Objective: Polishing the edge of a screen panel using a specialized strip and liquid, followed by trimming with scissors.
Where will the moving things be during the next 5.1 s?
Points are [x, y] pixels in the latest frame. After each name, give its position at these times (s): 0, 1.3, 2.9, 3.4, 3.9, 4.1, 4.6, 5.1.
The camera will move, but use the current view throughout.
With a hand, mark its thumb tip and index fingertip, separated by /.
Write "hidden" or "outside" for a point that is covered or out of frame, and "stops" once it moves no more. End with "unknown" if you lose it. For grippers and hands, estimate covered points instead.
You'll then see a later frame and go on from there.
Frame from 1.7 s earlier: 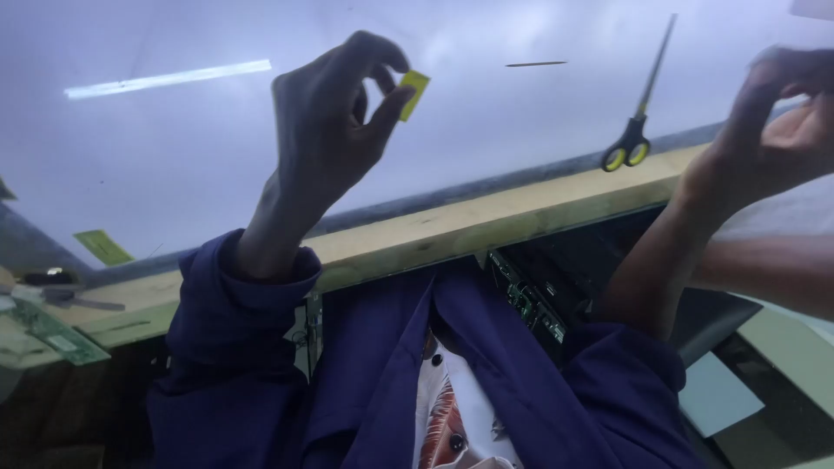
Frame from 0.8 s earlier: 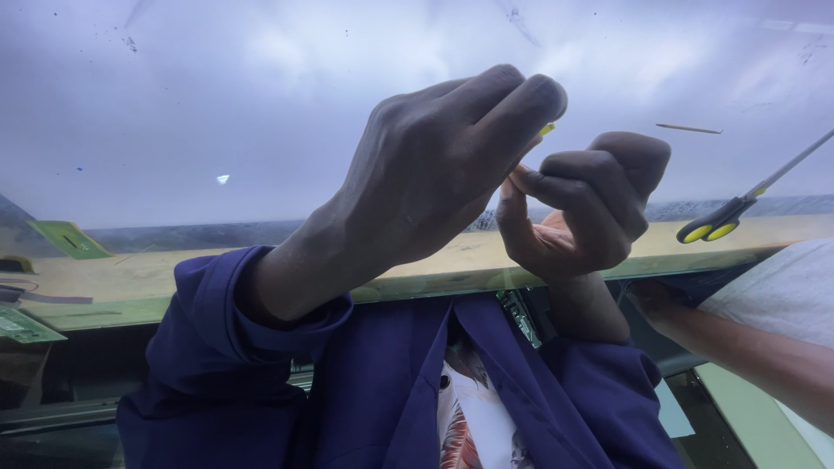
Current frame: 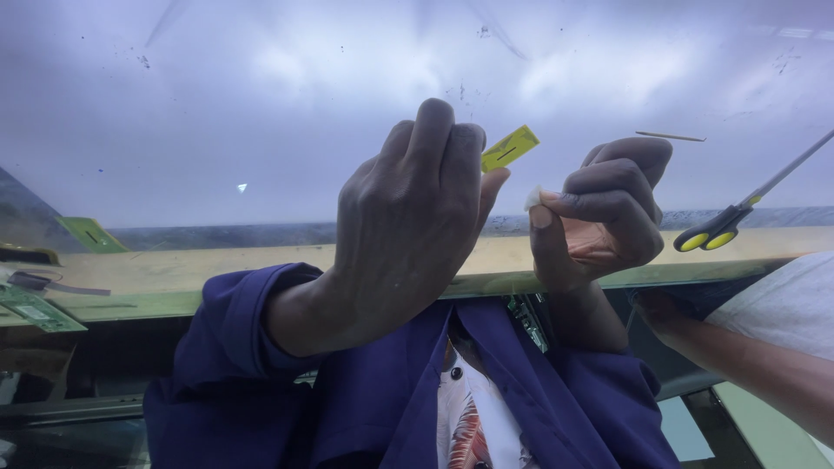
yellow flexible film strip: [509, 149] [228, 40] [514, 99] [582, 155] [542, 169] [536, 172] [535, 163] [533, 163]
small white cotton wad: [533, 198] [381, 262] hidden [596, 211] [565, 206] [521, 192] [515, 197] [511, 197]
left hand: [497, 166]/[459, 166] [169, 10]/outside [480, 80]/[493, 96] [535, 137]/[530, 156] [522, 165]/[482, 181] [522, 163]/[475, 176] [516, 155]/[465, 177] [516, 152]/[467, 176]
right hand: [542, 195]/[548, 208] [367, 246]/[395, 255] unknown

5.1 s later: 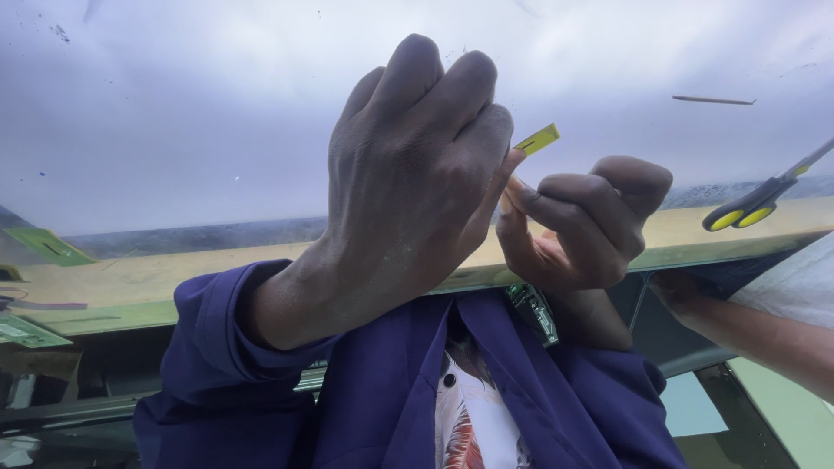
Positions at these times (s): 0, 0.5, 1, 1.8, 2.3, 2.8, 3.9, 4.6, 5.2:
small white cotton wad: [512, 181] [514, 181] [512, 181] [511, 178] [513, 173] [527, 178] [539, 170] [542, 158] [551, 161]
left hand: [516, 128]/[460, 161] [502, 109]/[455, 167] [494, 113]/[456, 166] [487, 120]/[458, 165] [511, 131]/[456, 162] [518, 137]/[456, 155] stops
right hand: [524, 185]/[515, 196] [532, 178]/[518, 203] [528, 177]/[516, 201] [523, 178]/[514, 193] [530, 175]/[521, 188] [541, 171]/[530, 185] [555, 161]/[545, 179] [561, 152]/[551, 173] [570, 157]/[558, 176]

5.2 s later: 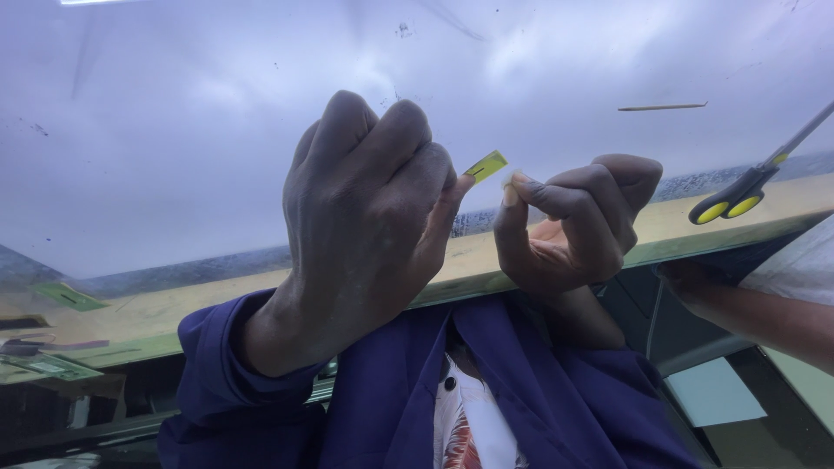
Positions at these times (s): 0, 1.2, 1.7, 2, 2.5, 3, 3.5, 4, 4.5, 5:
small white cotton wad: [508, 181] [511, 175] [536, 184] [531, 187] [464, 206] [470, 203] [472, 199] [477, 198] [491, 200] [625, 204]
left hand: [469, 163]/[415, 190] [476, 162]/[421, 189] [485, 167]/[436, 190] [485, 169]/[434, 190] [470, 168]/[419, 190] [468, 167]/[414, 190] [471, 168]/[418, 192] [472, 166]/[419, 190] [477, 169]/[422, 191] [486, 176]/[425, 191]
right hand: [526, 176]/[517, 195] [533, 175]/[525, 194] [553, 182]/[548, 194] [550, 188]/[544, 195] [479, 202]/[473, 215] [483, 202]/[481, 216] [482, 200]/[478, 207] [494, 201]/[488, 204] [505, 200]/[500, 215] [638, 213]/[637, 218]

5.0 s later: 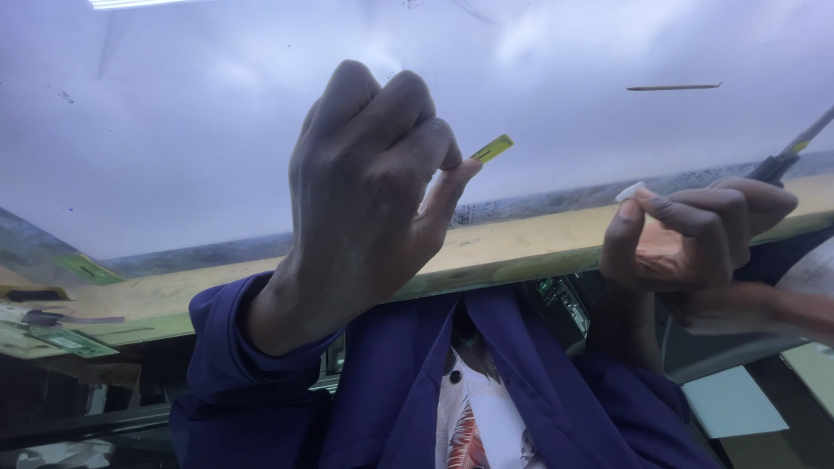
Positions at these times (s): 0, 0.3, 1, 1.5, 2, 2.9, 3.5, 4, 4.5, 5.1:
yellow flexible film strip: [491, 150] [479, 154] [478, 175] [479, 141] [478, 151] stops
small white cotton wad: [631, 191] [681, 163] stops
thin wooden toothpick: [674, 87] [674, 87] [481, 143] stops
left hand: [489, 159]/[427, 172] [484, 170]/[431, 180] [473, 203]/[422, 191] [493, 166]/[431, 156] [520, 192]/[458, 166] [459, 250]/[402, 244] [416, 215]/[384, 229] [411, 205]/[378, 225] [398, 191]/[377, 212] [444, 175]/[424, 174]
right hand: [644, 200]/[642, 205] [730, 136]/[743, 123] [529, 126]/[539, 144] [551, 127]/[552, 140] [568, 128]/[564, 141] [542, 148]/[538, 165] [535, 151]/[515, 166] [544, 153]/[530, 165] [506, 164]/[513, 122] [678, 202]/[682, 188]

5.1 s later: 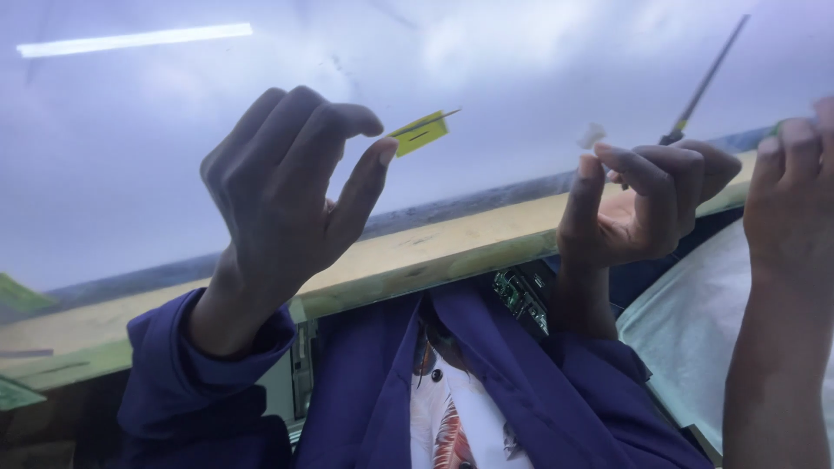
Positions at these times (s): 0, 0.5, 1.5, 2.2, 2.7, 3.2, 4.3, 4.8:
yellow flexible film strip: [417, 134] [425, 132] [443, 129] [443, 129] [445, 130] [443, 132] [436, 132] [435, 134]
small white cotton wad: [593, 135] [588, 151] [404, 160] [404, 163] [407, 160] [418, 159] [434, 149] [438, 144]
left hand: [385, 131]/[369, 141] [412, 104]/[399, 128] [381, 101]/[373, 123] [382, 95]/[370, 126] [383, 96]/[372, 123] [386, 100]/[378, 119] [371, 100]/[378, 114] [378, 99]/[382, 111]
right hand: [589, 158]/[592, 152] [584, 154]/[588, 148] [403, 162]/[414, 161] [405, 168]/[411, 171] [409, 164]/[409, 167] [426, 158]/[424, 170] [434, 147]/[435, 166] [439, 142]/[439, 161]

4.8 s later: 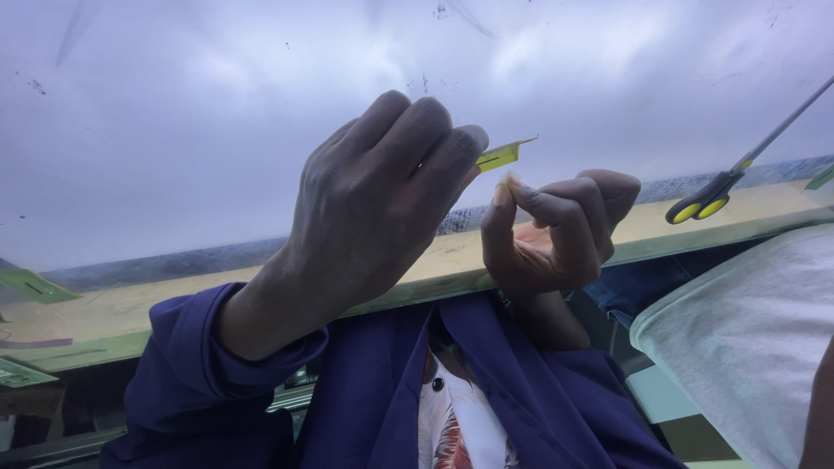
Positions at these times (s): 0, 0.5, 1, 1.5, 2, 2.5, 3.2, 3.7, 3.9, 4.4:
small white cotton wad: [509, 177] [518, 175] [523, 176] [528, 185] [530, 190] [503, 163] [514, 164] [515, 162] [518, 166] [531, 186]
left hand: [455, 129]/[464, 148] [461, 130]/[463, 149] [472, 137]/[462, 152] [472, 138]/[460, 153] [462, 124]/[450, 166] [464, 125]/[445, 165] [466, 124]/[447, 166] [468, 123]/[446, 166] [470, 126]/[447, 167] [478, 145]/[454, 167]
right hand: [510, 175]/[508, 194] [521, 174]/[519, 198] [526, 174]/[527, 200] [534, 189]/[534, 207] [530, 188]/[531, 206] [509, 162]/[508, 183] [519, 162]/[521, 184] [519, 163]/[518, 182] [527, 169]/[525, 187] [538, 186]/[543, 200]

